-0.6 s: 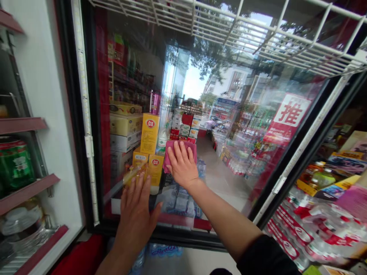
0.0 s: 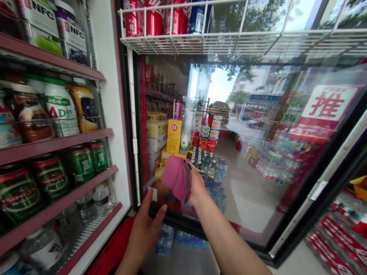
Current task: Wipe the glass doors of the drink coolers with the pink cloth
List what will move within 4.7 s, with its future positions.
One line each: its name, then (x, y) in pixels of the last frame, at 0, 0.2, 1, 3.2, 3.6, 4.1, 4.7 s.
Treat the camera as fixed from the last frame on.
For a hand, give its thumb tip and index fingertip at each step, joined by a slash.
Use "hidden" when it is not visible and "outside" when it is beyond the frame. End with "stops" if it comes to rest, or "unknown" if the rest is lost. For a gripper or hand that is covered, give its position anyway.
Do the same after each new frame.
pink cloth: (178, 178) (183, 225) outside (157, 128) (160, 108) (155, 109) (192, 124)
left hand: (163, 205)/(152, 190) (161, 224)/(166, 219) outside (164, 129)/(155, 114) (170, 107)/(159, 92) (163, 106)/(150, 93) (202, 131)/(206, 111)
right hand: (186, 163)/(177, 163) (196, 207)/(185, 217) outside unknown

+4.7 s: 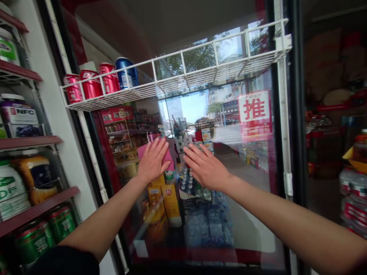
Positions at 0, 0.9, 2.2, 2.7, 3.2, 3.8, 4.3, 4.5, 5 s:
pink cloth: (155, 157) (182, 139) (242, 142) (251, 141) (225, 135) (205, 157) (191, 167) (178, 174) (159, 163)
left hand: (169, 160)/(166, 141) (197, 141)/(185, 121) (258, 151)/(267, 132) (269, 147)/(271, 125) (245, 141)/(234, 119) (220, 167)/(219, 146) (205, 174)/(204, 154) (190, 181)/(189, 161) (175, 169)/(168, 150)
right hand: (190, 171)/(182, 158) (222, 169)/(216, 151) (261, 181)/(257, 161) (268, 187)/(263, 167) (268, 189)/(263, 169) (233, 192)/(228, 173) (209, 189)/(203, 170) (203, 187)/(196, 168) (183, 192)/(175, 175)

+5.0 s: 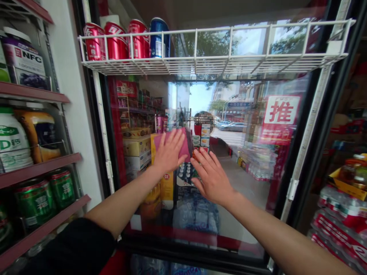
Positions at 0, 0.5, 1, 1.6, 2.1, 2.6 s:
pink cloth: (171, 146) (149, 135) (151, 176) (126, 109) (126, 167) (134, 119)
left hand: (185, 155)/(183, 135) (165, 143)/(158, 122) (161, 182)/(164, 166) (139, 113)/(122, 97) (135, 164)/(119, 159) (144, 120)/(124, 109)
right hand: (194, 178)/(189, 160) (188, 181)/(184, 166) (180, 189)/(175, 174) (177, 190)/(173, 175) (176, 208)/(173, 193) (176, 209)/(174, 194)

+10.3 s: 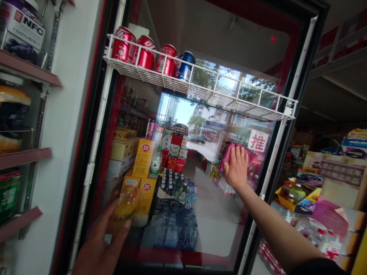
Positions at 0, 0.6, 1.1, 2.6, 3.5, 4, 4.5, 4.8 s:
pink cloth: (236, 159) (196, 143) (160, 136) (165, 159) (235, 170) (249, 176) (236, 180) (227, 178)
right hand: (224, 162)/(232, 147) (181, 149)/(186, 132) (144, 145)/(147, 125) (154, 173)/(152, 153) (221, 179)/(225, 162) (233, 180)/(240, 166) (220, 185)/(226, 170) (210, 185)/(216, 170)

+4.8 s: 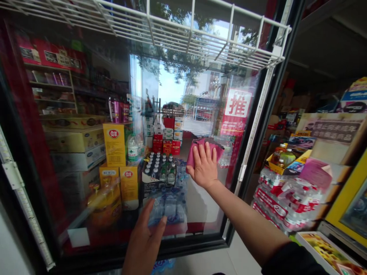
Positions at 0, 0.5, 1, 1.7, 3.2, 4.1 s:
pink cloth: (205, 155) (184, 154) (161, 152) (119, 147) (56, 139) (129, 113)
left hand: (162, 215)/(153, 201) (143, 220)/(136, 206) (122, 229)/(117, 215) (83, 246)/(84, 227) (49, 274)/(42, 254) (108, 253)/(101, 228)
right hand: (187, 165)/(192, 147) (167, 167)/(169, 148) (143, 168)/(142, 146) (105, 168)/(94, 144) (41, 162)/(18, 134) (111, 130)/(105, 101)

